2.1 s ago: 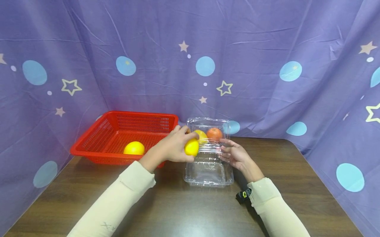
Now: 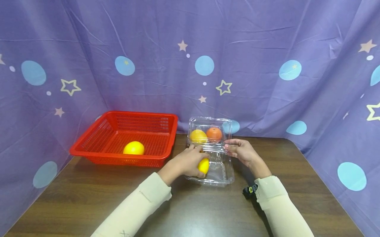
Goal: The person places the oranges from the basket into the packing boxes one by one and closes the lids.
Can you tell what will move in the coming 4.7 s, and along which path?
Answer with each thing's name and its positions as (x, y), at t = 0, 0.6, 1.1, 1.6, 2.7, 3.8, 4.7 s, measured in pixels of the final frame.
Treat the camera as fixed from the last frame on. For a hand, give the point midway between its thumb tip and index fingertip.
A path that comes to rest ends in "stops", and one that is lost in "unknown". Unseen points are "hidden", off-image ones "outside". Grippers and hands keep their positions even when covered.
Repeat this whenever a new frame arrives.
yellow orange: (134, 150) (134, 150) (134, 150) (134, 150) (135, 145) (162, 127) (202, 144)
left hand: (203, 167) (196, 159) (167, 142) (142, 139) (138, 147) (164, 127) (206, 144)

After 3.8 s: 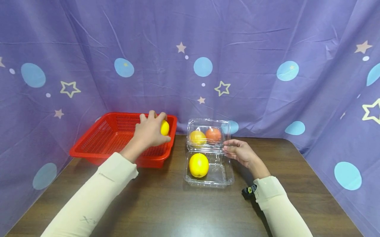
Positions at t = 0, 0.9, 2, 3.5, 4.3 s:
yellow orange: (161, 128) (201, 144) (222, 166) (218, 170) (218, 170)
left hand: (163, 128) (205, 145) (226, 167) (205, 136) (189, 122)

